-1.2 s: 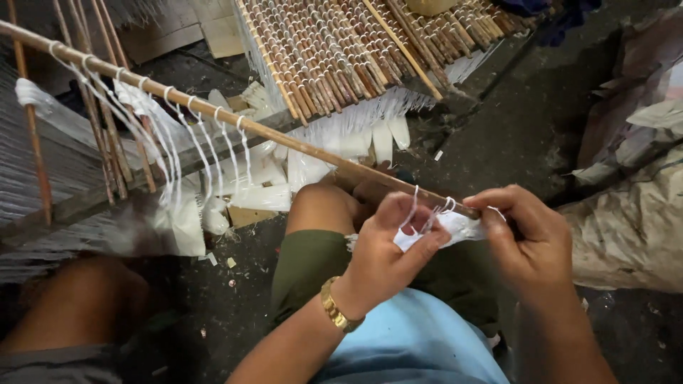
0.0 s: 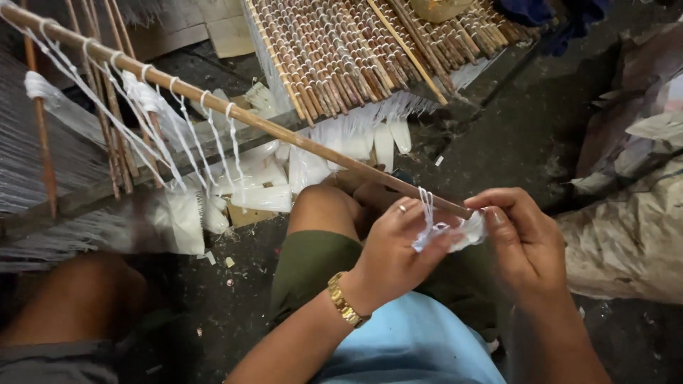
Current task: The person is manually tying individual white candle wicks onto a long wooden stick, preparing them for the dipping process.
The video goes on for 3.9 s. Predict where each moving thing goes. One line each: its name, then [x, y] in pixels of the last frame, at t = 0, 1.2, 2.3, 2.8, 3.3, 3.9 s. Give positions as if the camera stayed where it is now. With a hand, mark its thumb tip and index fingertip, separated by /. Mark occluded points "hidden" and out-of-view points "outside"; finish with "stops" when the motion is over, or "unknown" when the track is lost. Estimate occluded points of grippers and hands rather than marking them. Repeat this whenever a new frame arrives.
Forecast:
long wooden stick with tied wicks: [237, 113] [231, 117] hidden hidden [377, 130] [268, 118]
bundle of white candle wicks: [459, 233] [455, 233] hidden hidden [524, 229] [470, 234]
left hand: [454, 232]/[459, 220] [379, 197]/[391, 198] [294, 198]/[310, 215] [247, 141]/[247, 108] [313, 172]/[321, 176] [456, 218]/[448, 214]
right hand: [491, 210]/[471, 208] [476, 208]/[485, 209] unknown

